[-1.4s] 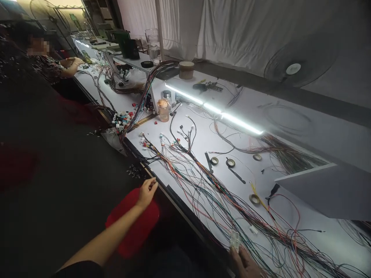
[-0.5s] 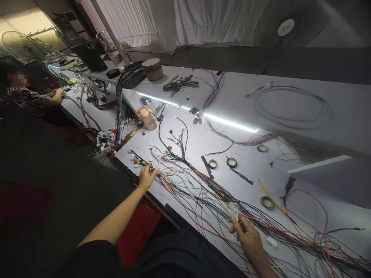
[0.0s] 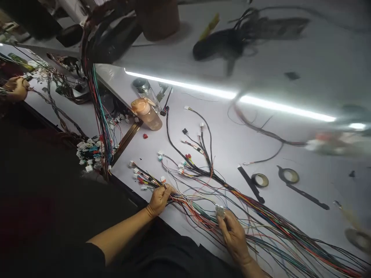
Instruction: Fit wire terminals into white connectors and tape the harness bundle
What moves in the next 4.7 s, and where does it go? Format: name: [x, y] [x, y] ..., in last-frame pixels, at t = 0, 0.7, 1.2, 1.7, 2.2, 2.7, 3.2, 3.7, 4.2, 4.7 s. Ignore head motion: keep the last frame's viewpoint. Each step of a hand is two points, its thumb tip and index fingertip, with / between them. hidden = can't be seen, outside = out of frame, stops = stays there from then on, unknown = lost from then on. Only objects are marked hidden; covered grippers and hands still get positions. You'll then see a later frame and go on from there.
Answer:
white translucent plastic strip: [220, 212] [221, 208] [242, 175] [238, 168] stops
loose multicolored wire harness: [184, 202] [184, 201] [191, 195] [192, 191] [191, 189] [185, 197] [186, 201] stops
left hand: [170, 188]/[174, 193] [163, 193]/[171, 195] [169, 179]/[175, 185] [172, 173]/[176, 181] [171, 173]/[174, 185] [171, 182]/[175, 190] [180, 217]/[181, 222] stops
right hand: [223, 221]/[218, 217] [216, 218]/[217, 218] [240, 183]/[241, 188] [203, 199]/[205, 192] [205, 208]/[204, 202] [183, 208]/[187, 209] [182, 208]/[178, 202] [182, 211]/[180, 203] [182, 207]/[180, 200] [183, 208]/[180, 200]

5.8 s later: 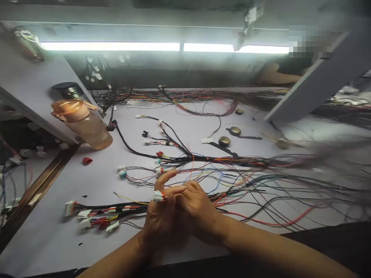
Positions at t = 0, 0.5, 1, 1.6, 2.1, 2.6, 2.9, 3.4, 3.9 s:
loose multicolored wire harness: [188, 203] [180, 204] [175, 206] [181, 209] [183, 208] [180, 211] [182, 210] [185, 207] [174, 213]
black-taped branched wire harness: [204, 158] [204, 158] [204, 158] [204, 159] [203, 143] stops
thin wire bundle with white-green connector: [151, 181] [151, 181] [151, 181] [151, 181] [151, 181] [151, 181] [165, 179] [170, 167] [170, 167]
left hand: [169, 197]/[182, 190] [171, 191]/[180, 189] [150, 183]/[158, 166] [175, 165]/[174, 161] [175, 142]/[178, 141] [119, 178]/[126, 157] [136, 159]/[139, 151] [131, 160]/[132, 144] [167, 201]/[174, 202]
right hand: [169, 207]/[169, 200] [159, 206]/[163, 202] [158, 205]/[161, 198] [160, 216]/[163, 214] [163, 215]/[164, 217] [164, 217]/[162, 219] [163, 217]/[164, 219] [163, 215]/[166, 217] [165, 209]/[165, 207]

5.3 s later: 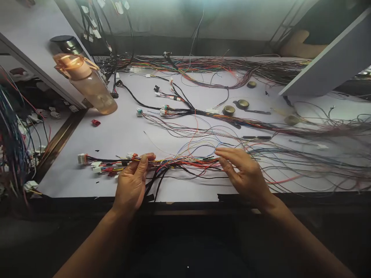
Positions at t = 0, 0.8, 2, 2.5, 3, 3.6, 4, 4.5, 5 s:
loose multicolored wire harness: [177, 163] [182, 167] [181, 169] [190, 170] [189, 170] [184, 172] [178, 173] [171, 172] [166, 169]
left hand: [147, 157]/[152, 157] [142, 167]/[148, 169] [151, 154]/[154, 157] [157, 149]/[161, 156] unknown
right hand: [222, 160]/[216, 154] [212, 191]/[205, 184] [207, 193]/[204, 175] [194, 202]/[196, 179] [208, 187]/[210, 167] [211, 188]/[208, 177] [182, 186]/[175, 172] [167, 172]/[160, 164] [155, 171]/[146, 166]

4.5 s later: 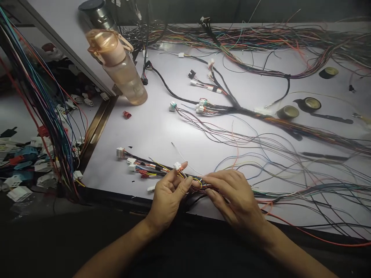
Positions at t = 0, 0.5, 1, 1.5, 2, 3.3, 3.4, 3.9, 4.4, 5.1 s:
black-taped branched wire harness: [253, 114] [253, 114] [253, 114] [253, 114] [253, 114] [253, 114] [253, 114] [253, 115] [250, 123] [248, 121]
left hand: [190, 178]/[187, 164] [177, 176]/[184, 170] [174, 174]/[174, 171] [172, 174]/[172, 171] [171, 176]/[171, 173] [178, 159]/[176, 156] [178, 158]/[176, 156] [179, 153]/[179, 153] [202, 121]/[199, 118] [201, 127]/[199, 120]
right hand: [213, 191]/[205, 181] [197, 185]/[188, 180] [202, 187]/[190, 183] [201, 187]/[191, 185] [202, 186]/[192, 184] [215, 117]/[210, 115] [215, 113]/[211, 111] [210, 112]/[210, 115] [208, 120]/[208, 123] [214, 120]/[210, 122]

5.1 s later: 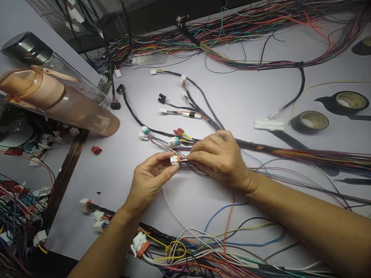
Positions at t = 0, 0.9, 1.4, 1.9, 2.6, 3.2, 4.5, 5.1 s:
left hand: [176, 167]/[174, 156] [172, 159]/[176, 160] [170, 158]/[174, 158] [170, 155]/[175, 157] [170, 154]/[175, 155] [171, 155]/[175, 154] [176, 165]/[175, 158] [174, 165]/[170, 162]
right hand: [192, 156]/[188, 157] [190, 160]/[191, 159] [191, 161]/[189, 159] [191, 161]/[189, 163] [191, 161]/[190, 158] [191, 162]/[190, 159] [192, 158]/[195, 163] [191, 161]/[193, 168]

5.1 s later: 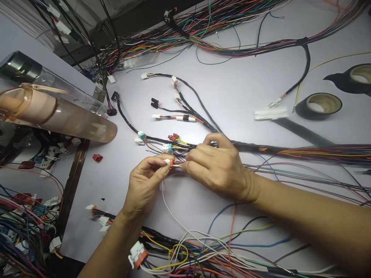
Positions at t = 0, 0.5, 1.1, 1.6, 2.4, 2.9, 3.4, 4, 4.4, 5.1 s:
loose multicolored wire harness: [202, 262] [202, 262] [202, 262] [202, 262] [202, 262] [219, 273] [215, 259] [214, 258] [214, 261] [215, 264]
black-taped branched wire harness: [246, 148] [249, 148] [249, 150] [250, 151] [250, 158] [254, 156] [252, 154] stops
left hand: [170, 168]/[165, 165] [169, 166]/[164, 164] [169, 165]/[167, 161] [166, 163]/[168, 158] [134, 195]/[141, 180] [135, 263]/[145, 236] [146, 217]/[149, 215] [150, 222]/[152, 213] [151, 227]/[152, 212] [151, 229]/[151, 212]
right hand: [185, 163]/[189, 169] [184, 162]/[188, 168] [184, 162]/[189, 165] [184, 161]/[189, 163] [185, 163]/[190, 164] [188, 162]/[190, 164] [185, 159]/[191, 161] stops

